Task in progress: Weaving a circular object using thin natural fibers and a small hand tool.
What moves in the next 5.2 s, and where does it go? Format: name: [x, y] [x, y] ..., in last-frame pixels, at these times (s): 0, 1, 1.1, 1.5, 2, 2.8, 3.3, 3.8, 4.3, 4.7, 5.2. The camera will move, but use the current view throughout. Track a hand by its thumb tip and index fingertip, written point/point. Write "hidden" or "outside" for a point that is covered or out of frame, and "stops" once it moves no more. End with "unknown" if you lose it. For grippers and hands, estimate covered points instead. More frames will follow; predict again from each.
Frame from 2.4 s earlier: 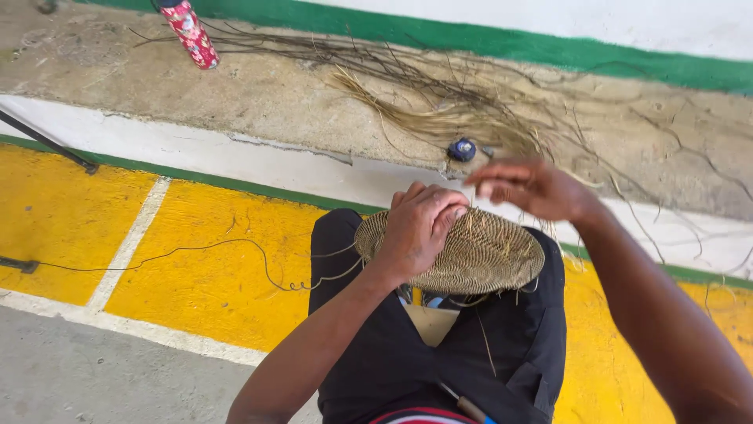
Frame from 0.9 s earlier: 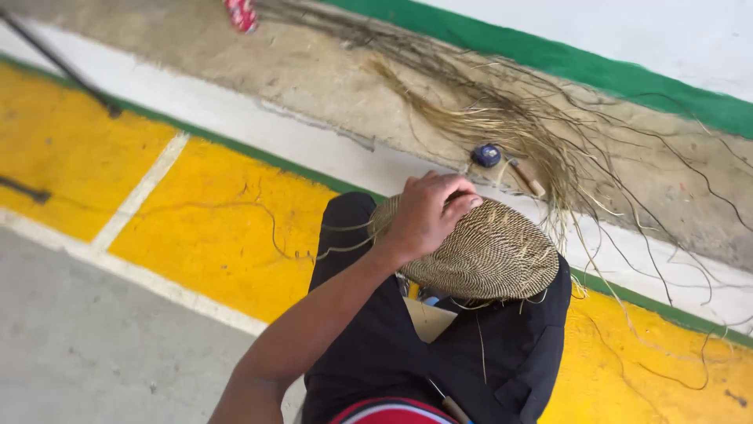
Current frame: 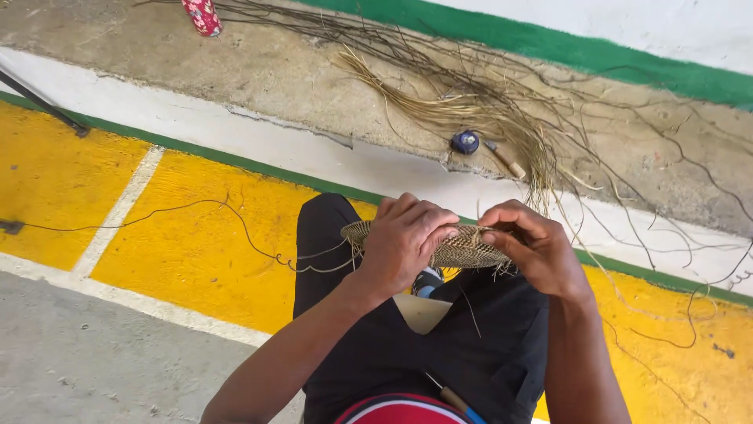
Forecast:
round woven fiber mat: [438, 246] [444, 261] [443, 262] [440, 261] [435, 261] [451, 269] [453, 272] [451, 277] [456, 263] [465, 273] [462, 260]
left hand: [454, 233]/[454, 220] [435, 239]/[418, 231] [435, 239]/[422, 231] [445, 239]/[434, 226] [445, 238]/[433, 211] [446, 273]/[420, 254] [456, 305]/[443, 291] [450, 305]/[434, 293] [454, 285]/[451, 270] [484, 270]/[476, 256] [490, 239]/[490, 233]
right hand: [486, 239]/[484, 223] [493, 272]/[482, 259] [495, 271]/[477, 252] [488, 269]/[473, 240] [479, 277]/[461, 253] [489, 283]/[485, 254] [496, 309]/[496, 292] [492, 324]/[483, 310] [485, 293]/[493, 273] [512, 285]/[517, 269] [513, 225]/[504, 217]

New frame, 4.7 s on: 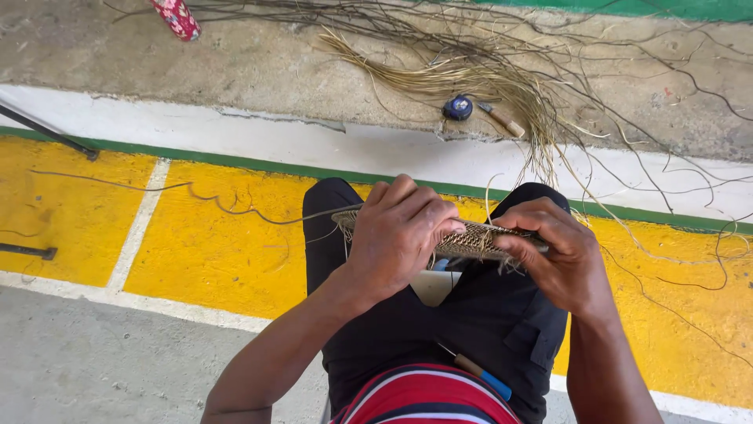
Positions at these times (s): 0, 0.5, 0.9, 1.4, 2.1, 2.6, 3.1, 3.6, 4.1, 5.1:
round woven fiber mat: [445, 237] [446, 224] [440, 220] [436, 219] [438, 220] [438, 220] [437, 223] [436, 219] [445, 230] [442, 210]
left hand: [461, 232]/[451, 218] [469, 199]/[468, 193] [469, 194]/[486, 177] [464, 194]/[491, 183] [463, 194]/[492, 181] [466, 193]/[488, 173] [466, 196]/[463, 187] [466, 188]/[473, 183] [486, 234]/[490, 237] [458, 165]/[461, 162]
right hand: [498, 243]/[500, 226] [495, 181]/[487, 175] [515, 181]/[505, 187] [495, 207]/[505, 196] [494, 207]/[503, 200] [486, 200]/[494, 195] [486, 192]/[468, 181] [493, 176]/[478, 165] [513, 140]/[513, 147] [481, 187]/[475, 170]

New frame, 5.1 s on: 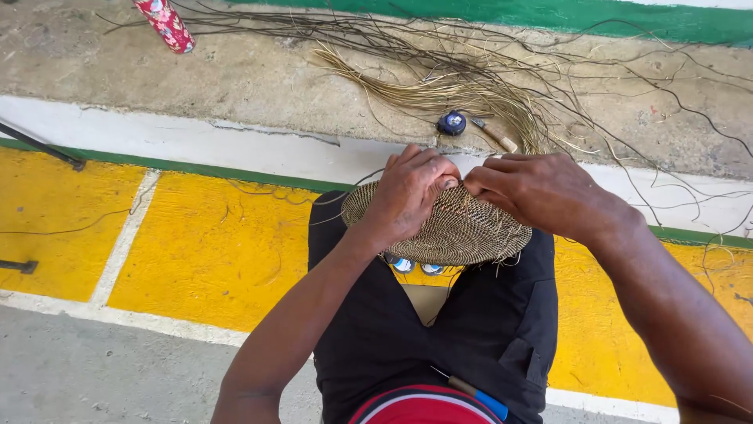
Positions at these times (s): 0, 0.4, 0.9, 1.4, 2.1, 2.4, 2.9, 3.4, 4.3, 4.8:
awl with blue and brown handle: [474, 393] [474, 393] [474, 393] [474, 393] [474, 393] [474, 393] [474, 393] [472, 391] [494, 256] [497, 253]
left hand: [453, 180]/[456, 177] [446, 192]/[484, 179] [457, 180]/[459, 180] [474, 190]/[474, 174] [463, 193]/[467, 180] [465, 201]/[477, 184] [449, 186]/[445, 182] [458, 198]/[456, 192] [464, 221]/[458, 207] [469, 222]/[467, 211]
right hand: [475, 202]/[470, 184] [484, 206]/[476, 191] [480, 204]/[471, 189] [474, 198]/[467, 182] [478, 201]/[470, 184] [474, 201]/[467, 186] [480, 268]/[484, 254] [476, 400]/[474, 384] [475, 260]/[485, 230] [476, 251]/[481, 225]

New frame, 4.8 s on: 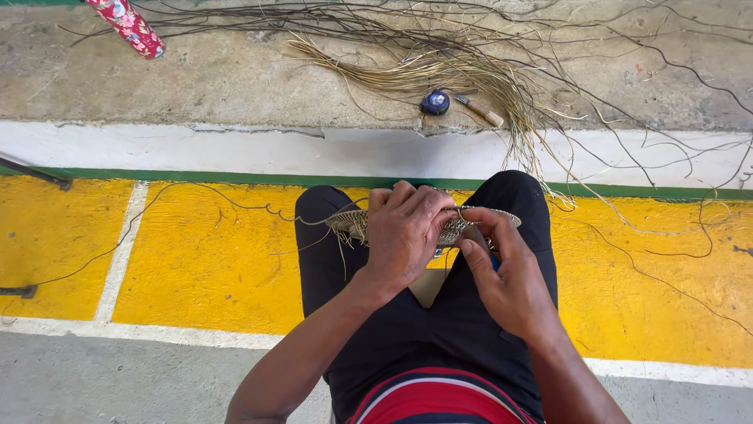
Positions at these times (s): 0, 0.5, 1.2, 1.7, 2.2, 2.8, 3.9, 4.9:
round woven fiber mat: [426, 227] [425, 218] [417, 221] [404, 195] [411, 196] [411, 196] [411, 218] [424, 218]
awl with blue and brown handle: [481, 247] [461, 346] [453, 357] stops
single pale fiber strand: hidden hidden hidden hidden hidden [445, 92] [431, 168] [497, 258]
left hand: [456, 213]/[452, 203] [446, 198]/[436, 186] [422, 193]/[422, 189] [436, 193]/[439, 182] [443, 197]/[443, 188] [445, 197]/[445, 189] [442, 168]/[440, 167] [424, 149]/[430, 168]
right hand: [465, 242]/[468, 214] [466, 354]/[456, 323] [550, 203]/[533, 213] [447, 101]/[444, 101] [426, 105]/[429, 103] [439, 94]/[439, 97] [453, 189]/[452, 191] [547, 329]/[547, 330]

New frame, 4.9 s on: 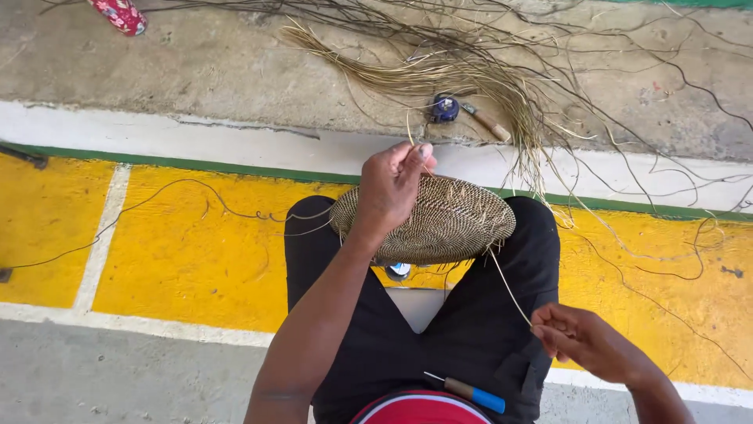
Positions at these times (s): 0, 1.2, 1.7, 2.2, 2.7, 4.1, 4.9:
round woven fiber mat: [424, 219] [421, 220] [423, 209] [423, 210] [433, 216] [420, 213] [415, 202]
small wooden-handled knife: [487, 122] [487, 122] [487, 122] [487, 122] [487, 122] [487, 122] [500, 109]
single pale fiber strand: [494, 261] [468, 272] [467, 255] [474, 208] [498, 214] [458, 149] [429, 134]
left hand: [428, 149]/[432, 167] [426, 152]/[420, 184] [421, 147]/[418, 170] [419, 136]/[419, 159] [416, 136]/[420, 155] [453, 177]/[439, 187] [421, 154]/[429, 158]
right hand: [537, 332]/[536, 332] [562, 178]/[561, 169] [483, 89]/[481, 100] [532, 241]/[522, 247] [572, 253]/[566, 256] [482, 108]/[484, 127] [496, 118]/[498, 111]

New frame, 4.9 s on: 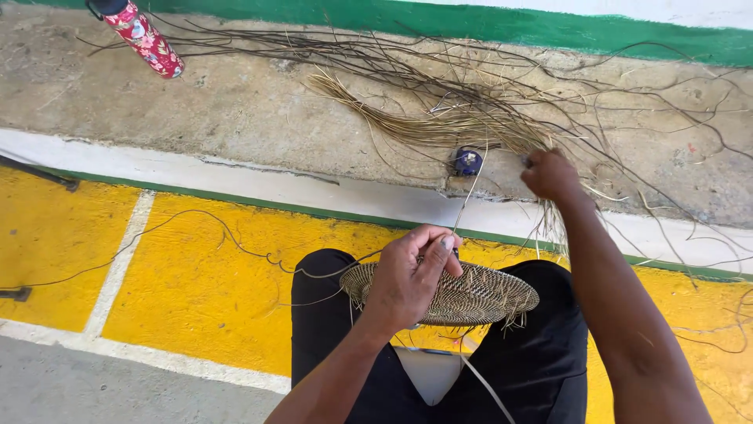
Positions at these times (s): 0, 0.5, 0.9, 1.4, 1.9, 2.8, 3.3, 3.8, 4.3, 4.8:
small wooden-handled knife: [532, 165] [490, 230] [485, 231] [503, 220] [486, 233] [496, 226] [500, 231] [542, 216] [526, 273] [503, 157]
single pale fiber strand: [459, 219] [472, 220] [470, 242] [482, 232] [473, 237] [475, 232] [476, 241] [471, 243] [470, 243] [459, 235]
left hand: [449, 243]/[457, 242] [454, 239]/[462, 245] [460, 247]/[467, 260] [464, 244]/[467, 260] [464, 240]/[469, 252] [463, 252]/[466, 263] [464, 257]/[464, 273] [462, 261]/[462, 277] [466, 253]/[458, 258] [453, 252]/[453, 260]
right hand: [527, 174]/[529, 165] [496, 241]/[474, 216] [488, 236]/[482, 220] [511, 223]/[502, 205] [494, 245]/[476, 221] [505, 231]/[493, 202] [508, 236]/[496, 219] [540, 227]/[527, 214] [490, 239]/[482, 230] [497, 158]/[496, 154]

